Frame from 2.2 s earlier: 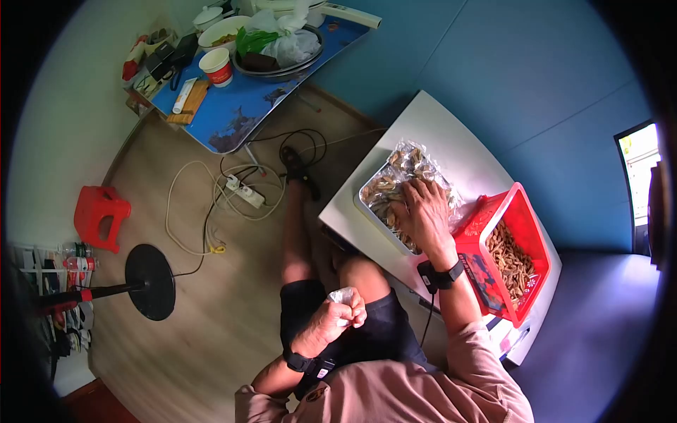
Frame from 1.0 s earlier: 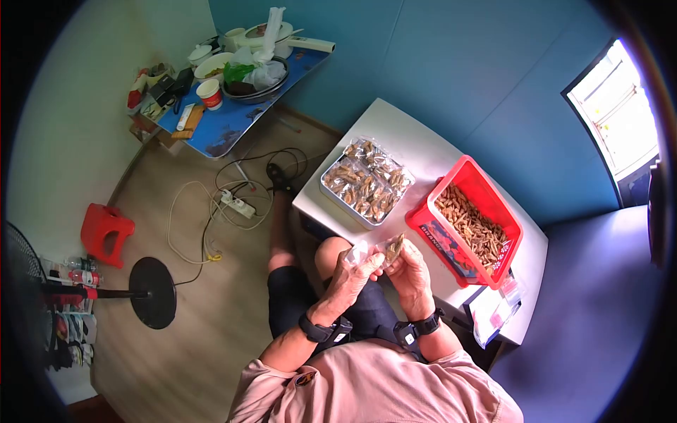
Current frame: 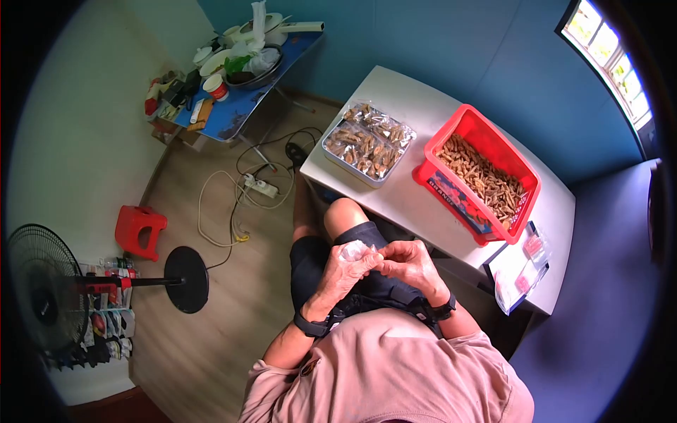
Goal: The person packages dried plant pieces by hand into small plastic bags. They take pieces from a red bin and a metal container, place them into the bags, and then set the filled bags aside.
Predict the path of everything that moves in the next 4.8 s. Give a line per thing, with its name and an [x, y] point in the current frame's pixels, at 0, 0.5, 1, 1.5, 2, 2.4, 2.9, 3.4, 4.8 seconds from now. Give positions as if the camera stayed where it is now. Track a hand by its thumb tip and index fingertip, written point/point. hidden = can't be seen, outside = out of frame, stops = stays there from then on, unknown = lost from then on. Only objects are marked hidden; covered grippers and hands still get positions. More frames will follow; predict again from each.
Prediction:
bunch of empty plastic bags: [352, 252] [357, 250] [361, 232] [418, 199] [468, 150] [456, 136] [454, 138] [442, 140] [346, 283]
small clear plastic bag: [377, 252] [380, 252] [389, 237] [445, 213] [493, 160] [482, 145] [481, 143] [477, 152] [353, 264]
left hand: [381, 255]/[376, 258] [381, 257]/[376, 260] [383, 236]/[382, 233] [442, 204]/[441, 204] [485, 155]/[482, 151] [475, 138]/[474, 136] [470, 138]/[471, 138] [450, 145]/[453, 137] [361, 271]/[367, 283]
right hand: [379, 262]/[377, 261] [386, 253]/[384, 256] [403, 225]/[397, 220] [462, 206]/[455, 207] [505, 149]/[499, 147] [494, 137]/[492, 140] [493, 128]/[493, 136] [484, 139]/[485, 143] [356, 253]/[359, 245]

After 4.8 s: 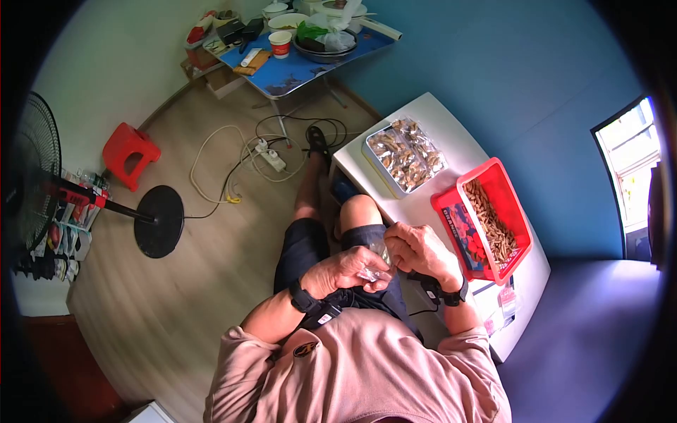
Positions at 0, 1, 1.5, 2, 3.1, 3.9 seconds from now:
bunch of empty plastic bags: [368, 273] [376, 279] [367, 241] [349, 211] [351, 204] [346, 218]
small clear plastic bag: hidden hidden hidden hidden [426, 148] [376, 218]
left hand: [388, 265]/[387, 278] [391, 285]/[400, 290] [379, 249]/[387, 252] [361, 215]/[367, 222] [369, 210]/[373, 216] [368, 219]/[369, 225]
right hand: [389, 247]/[392, 241] [387, 265]/[385, 261] [419, 179]/[420, 167] [402, 166]/[414, 147] [436, 148]/[430, 149] [395, 216]/[385, 213]

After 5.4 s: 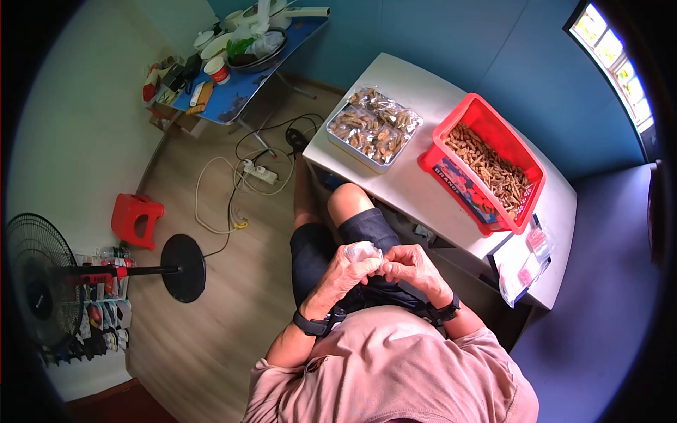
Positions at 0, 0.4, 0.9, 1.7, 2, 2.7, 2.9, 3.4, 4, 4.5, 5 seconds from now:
bunch of empty plastic bags: [360, 252] [364, 260] [359, 250] [355, 247] [362, 239] [451, 157] [464, 140] [463, 129] [380, 182] [333, 217] [315, 258]
small clear plastic bag: [380, 259] [383, 267] [380, 256] [377, 249] [391, 247] [484, 174] [492, 151] [490, 132] hidden hidden [321, 258]
left hand: [380, 259]/[379, 263] [383, 272]/[383, 271] [377, 259]/[376, 262] [377, 254]/[373, 252] [389, 252]/[385, 242] [472, 174]/[470, 166] [483, 152]/[481, 143] [479, 137]/[477, 128] [396, 181]/[401, 181] [335, 209]/[347, 214] [290, 230]/[333, 249]
right hand: [384, 266]/[382, 272] [386, 273]/[385, 280] [385, 260]/[382, 266] [386, 255]/[384, 252] [401, 239]/[389, 236] [503, 171]/[498, 171] [515, 138]/[508, 137] [499, 122]/[501, 131] [486, 133]/[487, 137] [491, 135]/[495, 138] [328, 252]/[324, 245]

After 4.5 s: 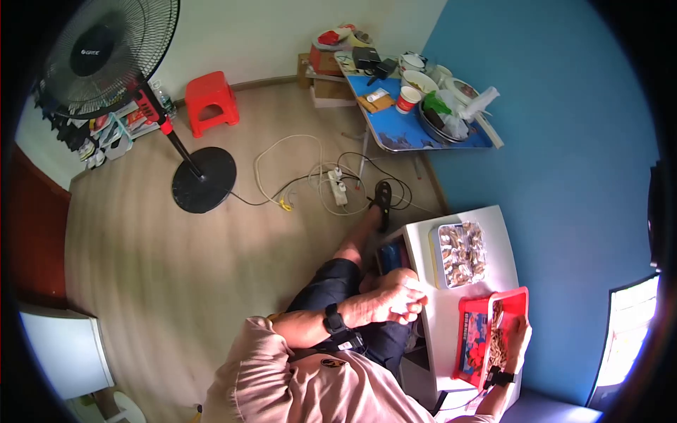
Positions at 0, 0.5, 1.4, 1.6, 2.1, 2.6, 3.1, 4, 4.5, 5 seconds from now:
bunch of empty plastic bags: [414, 296] [388, 314] [387, 335] [392, 339] [393, 348] [391, 356] [392, 337] [376, 287] [373, 284] [414, 264]
left hand: [422, 293]/[424, 302] [392, 283]/[404, 318] [390, 345]/[401, 350] [398, 351]/[406, 355] [401, 352]/[409, 354] [395, 366]/[407, 368] [381, 353]/[401, 347] [374, 301]/[384, 294] [371, 300]/[382, 294] [429, 274]/[427, 272]
right hand: [515, 321]/[515, 324] [411, 321]/[411, 314] [398, 332]/[398, 315] [402, 330]/[403, 325] [406, 340]/[408, 336] [401, 350]/[401, 348] [421, 325]/[418, 322] [445, 242]/[461, 228] [462, 238]/[464, 233] [470, 269]/[466, 266]

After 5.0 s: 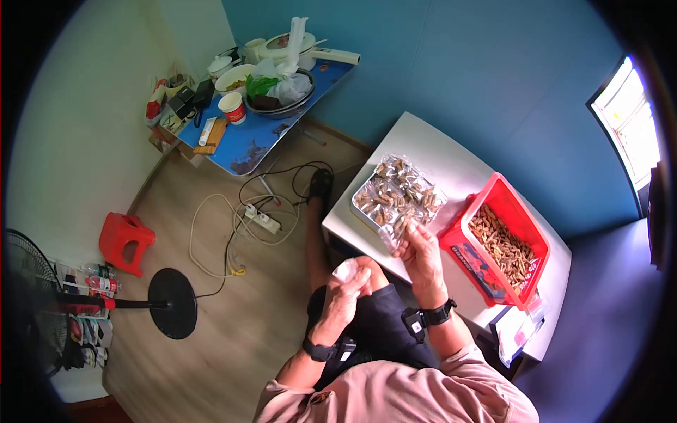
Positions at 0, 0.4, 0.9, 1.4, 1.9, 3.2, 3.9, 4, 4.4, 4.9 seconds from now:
bunch of empty plastic bags: [345, 271] [368, 297] [374, 315] [384, 320] [386, 320] [399, 308] [484, 224] [481, 227] [415, 257] [371, 327]
small clear plastic bag: [397, 232] [401, 280] [397, 309] [404, 320] [405, 322] [422, 313] [517, 226] [510, 216] [499, 207] [386, 348]
left hand: [367, 270]/[367, 264] [387, 293]/[392, 293] [398, 312]/[395, 316] [409, 324]/[403, 326] [405, 323]/[403, 327] [420, 311]/[420, 307] [499, 226]/[500, 223] [495, 228]/[496, 225] [427, 246]/[436, 251] [370, 298]/[400, 314]
right hand: [410, 225]/[403, 226] [412, 274]/[402, 273] [402, 321]/[401, 306] [408, 332]/[404, 323] [411, 320]/[407, 323] [436, 305]/[429, 305] [532, 225]/[530, 229] [525, 214]/[524, 216] [507, 203]/[508, 202] [395, 339]/[393, 334]

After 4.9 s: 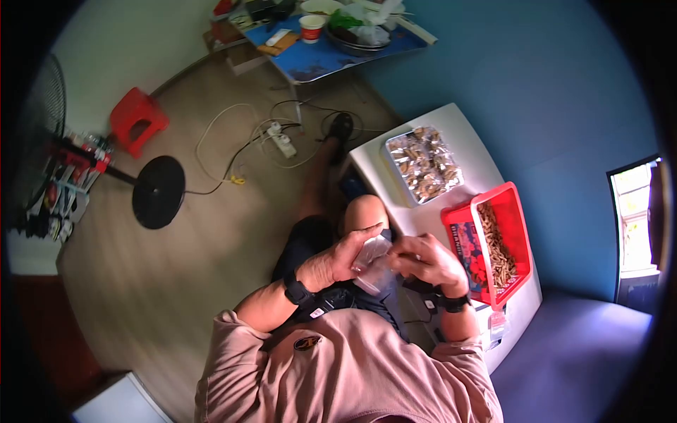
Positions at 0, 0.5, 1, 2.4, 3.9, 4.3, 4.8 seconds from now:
bunch of empty plastic bags: [369, 252] [340, 293] [344, 268] [345, 218] [365, 247] [369, 255] [373, 249]
small clear plastic bag: hidden hidden hidden [427, 148] [383, 253] [384, 260] [388, 258]
left hand: [380, 222]/[400, 250] [349, 296]/[357, 297] [341, 289]/[364, 277] [351, 235]/[360, 227] [379, 256]/[372, 255] [388, 266]/[378, 266] [381, 257]/[378, 254]
right hand: [395, 263]/[394, 258] [357, 277]/[354, 270] [395, 220]/[393, 214] [431, 152]/[430, 143] [387, 254]/[384, 252] [387, 257]/[384, 263] [395, 264]/[397, 261]

